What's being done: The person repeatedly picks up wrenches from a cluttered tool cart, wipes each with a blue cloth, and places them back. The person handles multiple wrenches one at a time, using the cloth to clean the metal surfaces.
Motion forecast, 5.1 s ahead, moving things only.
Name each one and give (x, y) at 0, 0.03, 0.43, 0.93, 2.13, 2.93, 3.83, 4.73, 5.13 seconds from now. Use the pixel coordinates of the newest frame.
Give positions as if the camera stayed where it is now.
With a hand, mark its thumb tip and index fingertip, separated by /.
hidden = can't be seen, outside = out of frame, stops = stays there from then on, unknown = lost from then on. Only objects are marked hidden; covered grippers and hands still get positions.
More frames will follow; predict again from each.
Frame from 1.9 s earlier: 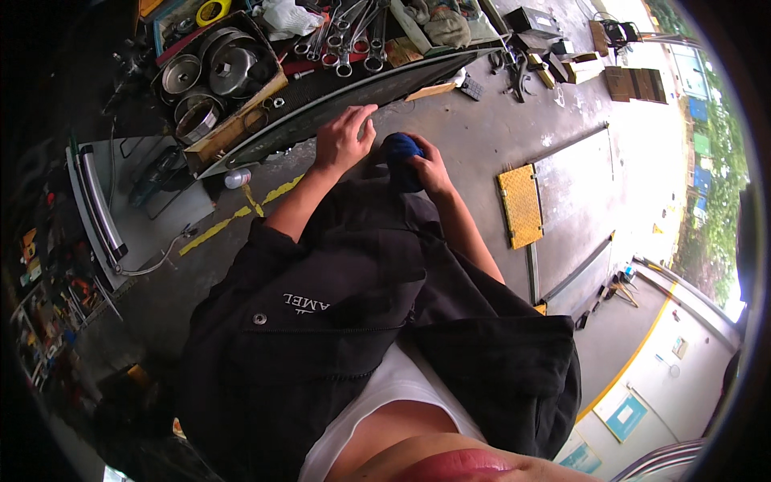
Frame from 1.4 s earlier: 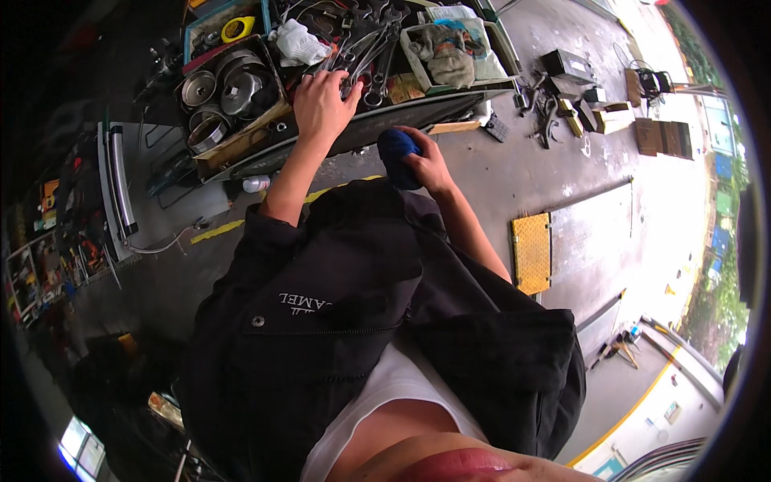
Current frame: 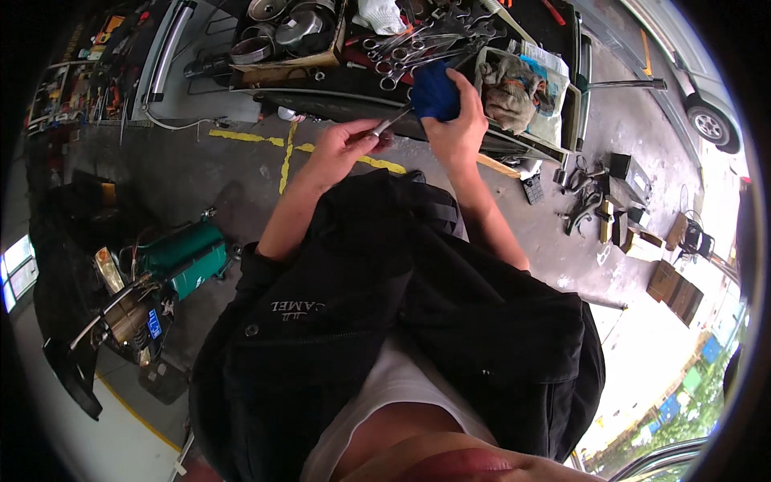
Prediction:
blue cloth: (435, 93) (425, 94) (376, 106) (360, 114) (442, 99) (373, 126) (389, 118) (358, 116) (421, 94)
silver combination wrench: (392, 120) (389, 123) (399, 77) (384, 77) (375, 91) (379, 120) (375, 95) (374, 107) (374, 112)
left hand: (375, 138)/(386, 125) (376, 137)/(386, 123) (365, 123)/(374, 108) (349, 117)/(359, 103) (348, 109)/(363, 89) (343, 107)/(352, 99) (350, 111)/(359, 121) (349, 126)/(357, 120) (345, 124)/(350, 132)
right hand: (427, 112)/(445, 74) (421, 114)/(437, 75) (380, 125)/(374, 83) (364, 124)/(353, 87) (432, 101)/(453, 69) (384, 140)/(371, 89) (402, 133)/(386, 82) (358, 141)/(332, 113) (409, 111)/(399, 81)

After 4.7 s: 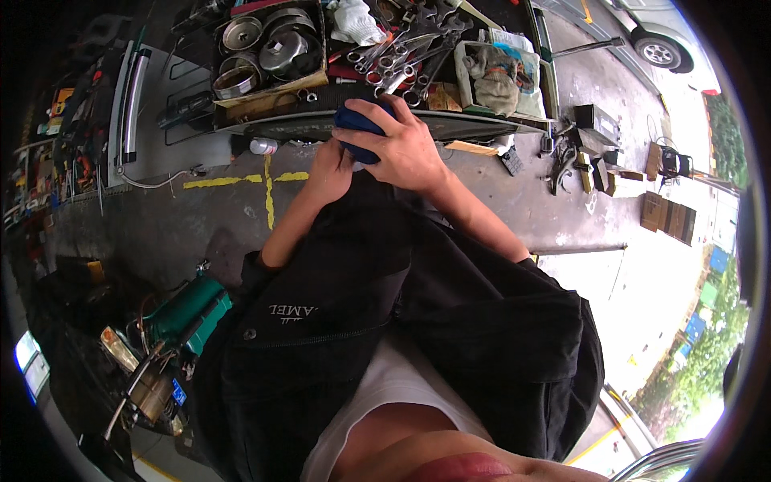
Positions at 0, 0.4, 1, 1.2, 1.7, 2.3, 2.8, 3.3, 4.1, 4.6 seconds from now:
blue cloth: (360, 130) (413, 96) (403, 104) (363, 131) (351, 124) (373, 58) (369, 71) stops
silver combination wrench: (372, 118) (373, 123) (369, 123) (385, 99) (372, 92) (315, 129) (308, 139) (310, 155) (357, 194) (373, 250)
left hand: (351, 141)/(356, 134) (349, 140)/(353, 148) (348, 140)/(351, 145) (344, 137)/(348, 142) (327, 140)/(335, 144) (282, 156)/(288, 172) (274, 154)/(280, 169) (276, 165)/(279, 176) (318, 195)/(328, 192) (343, 255)/(346, 244)
right hand: (368, 154)/(340, 131) (408, 115)/(395, 88) (402, 124)/(386, 94) (376, 146)/(350, 123) (367, 140)/(336, 120) (363, 80)/(353, 42) (363, 101)/(356, 89) (348, 152)/(350, 139) (393, 200)/(390, 193) (410, 250)/(405, 244)

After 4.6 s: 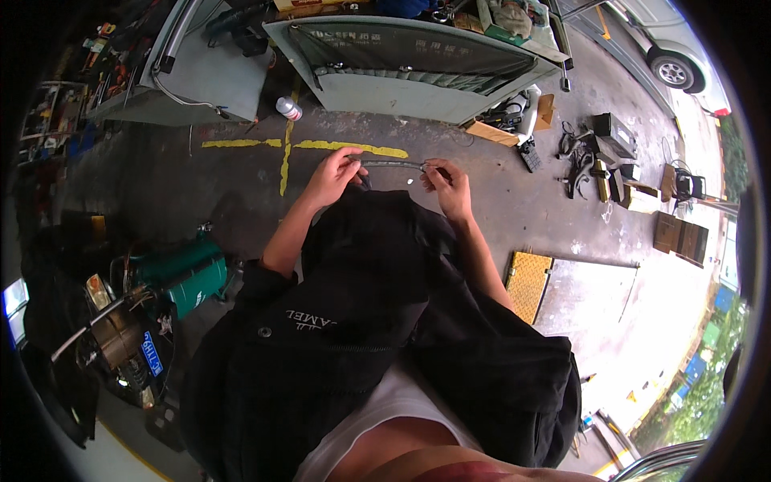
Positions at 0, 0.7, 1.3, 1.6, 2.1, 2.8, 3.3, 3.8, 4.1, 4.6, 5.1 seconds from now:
silver combination wrench: (390, 164) (351, 97) (343, 65) hidden hidden hidden hidden hidden hidden hidden hidden
left hand: (357, 163)/(363, 154) (331, 102)/(332, 97) (324, 76)/(336, 66) (334, 75)/(347, 65) (344, 74)/(351, 68) (348, 73)/(350, 68) (355, 68)/(356, 66) (374, 55)/(375, 50) (389, 33)/(397, 18) (396, 21)/(406, 3) (376, 11)/outside
right hand: (430, 168)/(425, 164) (436, 170)/(431, 162) (429, 132)/(423, 127) (429, 124)/(423, 119) (423, 117)/(419, 112) (419, 118)/(416, 114) (421, 117)/(418, 113) (422, 114)/(419, 110) (421, 110)/(418, 107) (420, 109)/(418, 106) (415, 104)/(425, 93)

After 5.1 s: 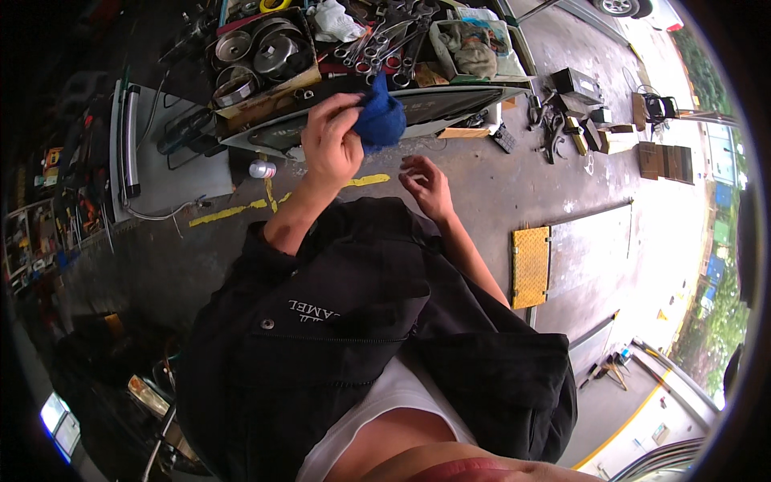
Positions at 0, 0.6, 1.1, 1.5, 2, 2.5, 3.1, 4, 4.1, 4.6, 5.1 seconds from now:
blue cloth: (379, 117) (420, 160) (428, 206) (410, 215) (399, 186) (390, 151) (373, 144) (408, 132) (416, 135) (438, 131) (439, 131)
left hand: (344, 123)/(356, 107) (401, 165)/(392, 136) (428, 230)/(422, 177) (408, 216)/(393, 186) (390, 174)/(386, 156) (373, 148)/(384, 123) (378, 133)/(383, 113) (395, 81)/(394, 70) (397, 69)/(392, 58) (393, 53)/(380, 48) (389, 65)/(372, 65)
right hand: (400, 178)/(404, 161) (419, 186)/(421, 164) (433, 215)/(434, 193) (419, 233)/(418, 190) (426, 182)/(409, 148) (378, 165)/(393, 128) (363, 160)/(380, 125) (409, 127)/(412, 100) (415, 131)/(420, 103) (436, 126)/(441, 103) (434, 128)/(438, 103)

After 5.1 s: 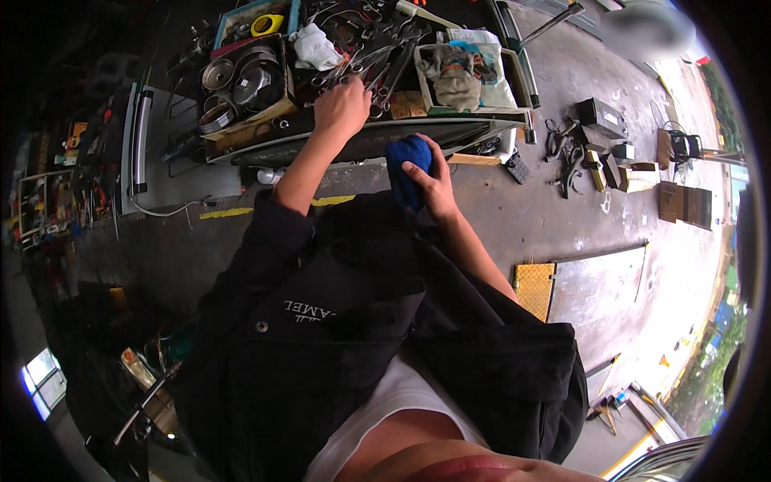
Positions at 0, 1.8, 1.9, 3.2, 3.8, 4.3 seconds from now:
blue cloth: (408, 167) (379, 145) (375, 150) (372, 154) (362, 169) (361, 169)
small silver combination wrench: (365, 72) (357, 167) (357, 167) (357, 166) (380, 143) (381, 144)
left hand: (368, 93)/(351, 93) (347, 174)/(349, 174) (347, 174)/(348, 173) (353, 169)/(353, 165) stops
right hand: (402, 165)/(414, 136) (373, 159)/(372, 132) (370, 163)/(366, 137) (378, 172)/(367, 131) (366, 189)/(355, 147) (365, 190)/(354, 148)

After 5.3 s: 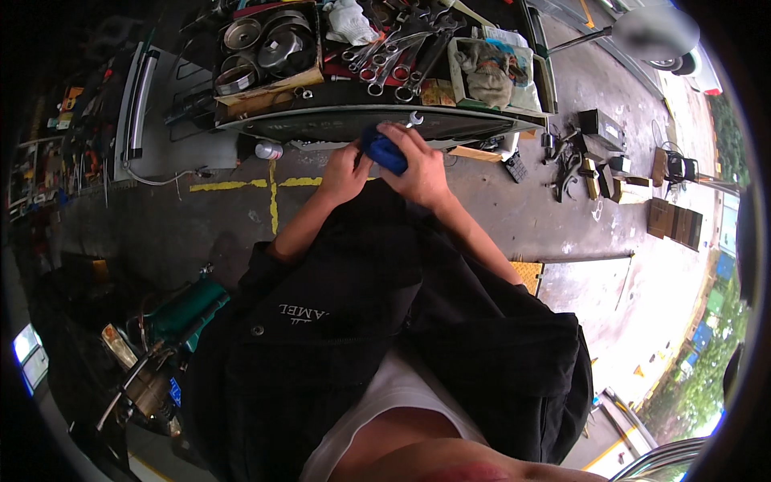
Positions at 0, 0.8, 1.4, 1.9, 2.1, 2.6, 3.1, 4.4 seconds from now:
blue cloth: (384, 149) (433, 129) (419, 136) (394, 137) (389, 146) (387, 141) (382, 137) (333, 152)
small silver combination wrench: (405, 127) (383, 136) (391, 126) (381, 144) (376, 152) (372, 149) (412, 125) (364, 132)
left hand: (371, 150)/(370, 148) (362, 152)/(367, 156) (377, 154)/(381, 155) (382, 159)/(369, 142) (387, 159)/(371, 145) (375, 156)/(363, 157) (360, 151)/(361, 167) (318, 161)/(321, 170)
right hand: (388, 166)/(385, 124) (422, 123)/(450, 102) (406, 131)/(430, 103) (386, 155)/(395, 112) (387, 161)/(384, 123) (393, 158)/(388, 115) (392, 156)/(377, 117) (344, 167)/(327, 132)

